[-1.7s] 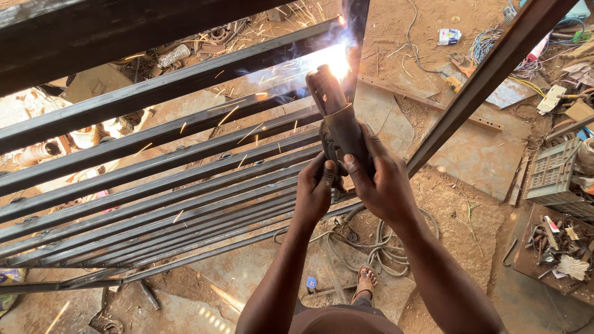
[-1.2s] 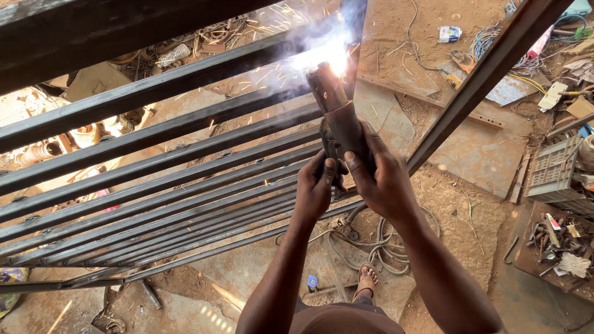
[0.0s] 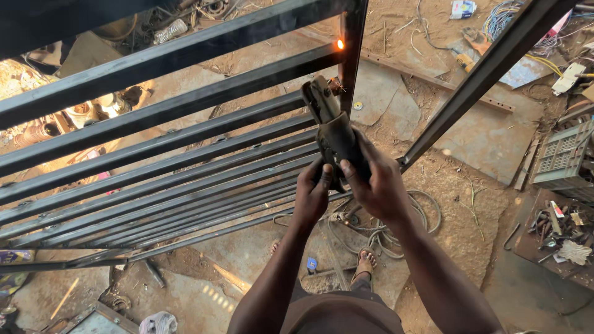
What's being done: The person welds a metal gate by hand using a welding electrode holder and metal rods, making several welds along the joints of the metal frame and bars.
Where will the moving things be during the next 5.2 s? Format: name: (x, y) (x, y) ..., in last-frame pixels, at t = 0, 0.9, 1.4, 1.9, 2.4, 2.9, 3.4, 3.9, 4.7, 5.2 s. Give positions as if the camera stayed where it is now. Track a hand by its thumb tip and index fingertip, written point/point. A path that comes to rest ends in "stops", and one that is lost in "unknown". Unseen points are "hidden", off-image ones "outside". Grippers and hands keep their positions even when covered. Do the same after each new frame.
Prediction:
black welding electrode holder: (336, 130) (336, 131) (336, 130) (333, 130) (334, 132) (342, 191) (359, 268) (334, 286) (303, 297) (295, 290)
left hand: (330, 165)/(339, 163) (332, 164)/(340, 156) (331, 162)/(340, 154) (329, 164)/(340, 164) (331, 164)/(338, 158) (331, 218)/(332, 205) (267, 317)/(255, 305) (211, 298)/(197, 295) (154, 225)/(164, 225) (160, 224)/(171, 210)
right hand: (346, 162)/(354, 127) (344, 159)/(355, 125) (345, 156)/(353, 125) (343, 161)/(343, 151) (344, 163)/(345, 148) (359, 215)/(359, 184) (370, 295)/(368, 272) (352, 311)/(346, 284) (307, 320)/(313, 299) (299, 315)/(305, 289)

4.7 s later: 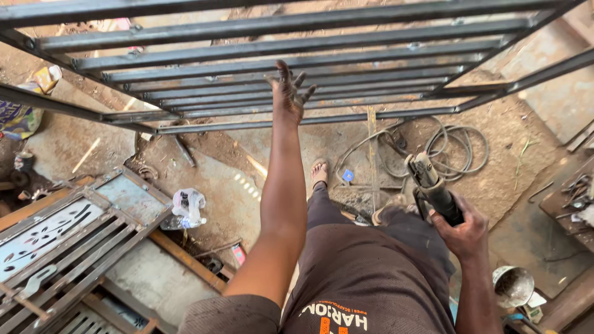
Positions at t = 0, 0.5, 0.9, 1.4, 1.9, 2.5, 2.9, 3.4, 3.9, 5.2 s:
black welding electrode holder: (433, 189) (428, 180) (432, 182) (440, 185) (455, 189) (496, 162) (583, 85) outside (580, 71) outside
left hand: (282, 61)/(263, 76) (327, 48)/(331, 39) (324, 102)/(319, 100) (327, 64)/(325, 66) (346, 72)/(347, 69) (366, 165)/(360, 162) (538, 136)/(534, 105) (559, 116)/(545, 82) (545, 122)/(533, 93) (340, 229)/(332, 227)
right hand: (434, 212)/(445, 193) (430, 205)/(442, 181) (431, 208)/(447, 187) (440, 211)/(459, 188) (452, 214)/(475, 193) (490, 190)/(518, 170) (580, 129)/outside outside outside (582, 96)/outside

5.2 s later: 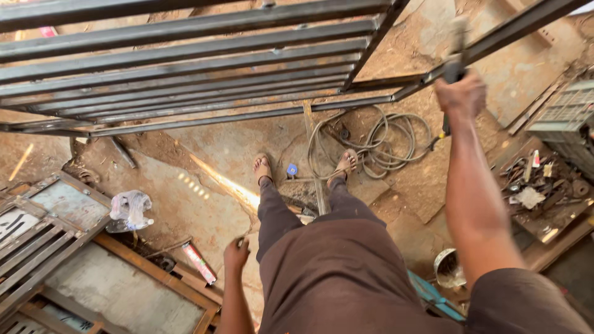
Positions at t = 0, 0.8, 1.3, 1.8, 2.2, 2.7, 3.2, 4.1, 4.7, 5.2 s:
black welding electrode holder: (455, 72) (469, 45) (443, 84) (559, 198) outside (577, 88) (487, 90) (417, 101) (396, 97) (396, 97)
left hand: (250, 233)/(244, 231) (240, 257)/(235, 260) (236, 258)/(237, 257) (247, 269)/(247, 269) (241, 240)/(236, 242) (267, 232)/(265, 236) (280, 226)/(275, 230) (271, 240)/(269, 243) unknown
right hand: (443, 82)/(461, 80) (458, 51)/(494, 34) (431, 95)/(434, 96) (585, 189)/(570, 184) outside (569, 89)/(572, 92) (484, 94)/(479, 100) (411, 110)/(416, 110) (393, 110)/(405, 109) (388, 103)/(398, 103)

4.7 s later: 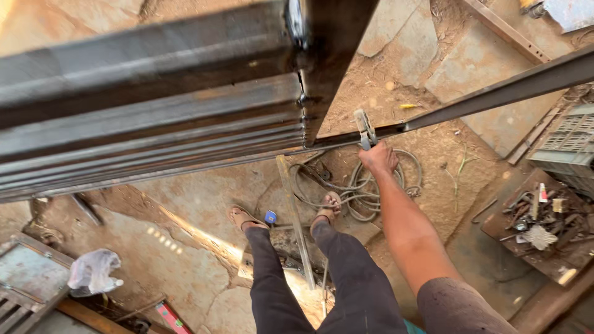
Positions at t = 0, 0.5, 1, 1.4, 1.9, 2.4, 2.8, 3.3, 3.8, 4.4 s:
black welding electrode holder: (367, 137) (366, 139) (334, 253) (308, 310) (326, 333) (307, 283) (285, 286) (257, 289) (209, 321) (194, 311)
right hand: (364, 153)/(378, 150) (356, 147)/(370, 145) (321, 263)/(332, 247) (292, 323)/(308, 315) outside/(323, 316) (291, 298)/(310, 278) (266, 311)/(287, 307) (237, 294)/(262, 296) (194, 305)/(199, 316) (176, 287)/(181, 295)

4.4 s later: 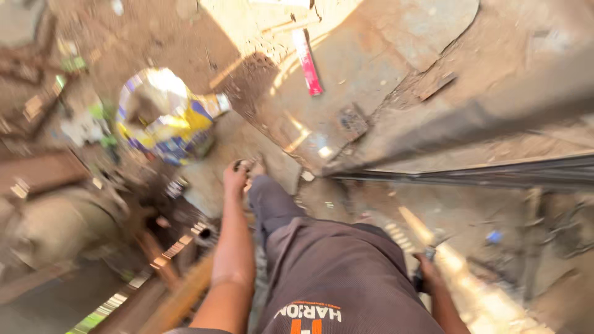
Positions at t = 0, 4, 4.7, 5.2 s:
black welding electrode holder: (424, 267) hidden (259, 225) (277, 230)
red Weldex electrode box: (307, 63) (272, 95) (327, 108) (327, 108)
bunch of welding rods: hidden hidden (235, 7) (196, 24)
left hand: (244, 157)/(243, 155) (300, 113)/(299, 112) (235, 7)/(237, 17) outside
right hand: (408, 240)/(405, 250) (238, 227)/(249, 237) (258, 211)/(267, 231) (281, 217)/(279, 225)

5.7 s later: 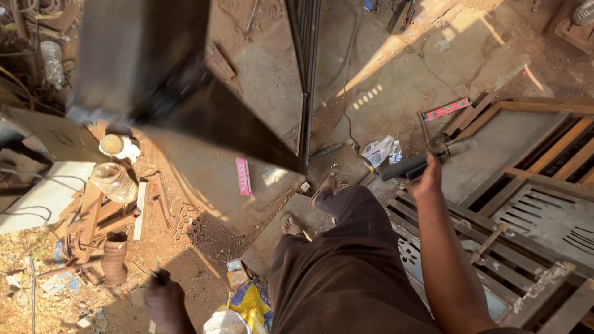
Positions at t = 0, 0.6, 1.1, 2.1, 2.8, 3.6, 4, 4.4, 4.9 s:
black welding electrode holder: (425, 161) (565, 26) outside outside outside outside outside outside outside
bunch of welding rods: (156, 276) (286, 123) outside outside outside outside outside outside outside
left hand: (159, 271)/(159, 276) (324, 157)/(319, 159) outside outside outside outside outside outside outside
right hand: (431, 148)/(419, 146) (569, 36)/(547, 24) outside outside outside outside outside outside outside

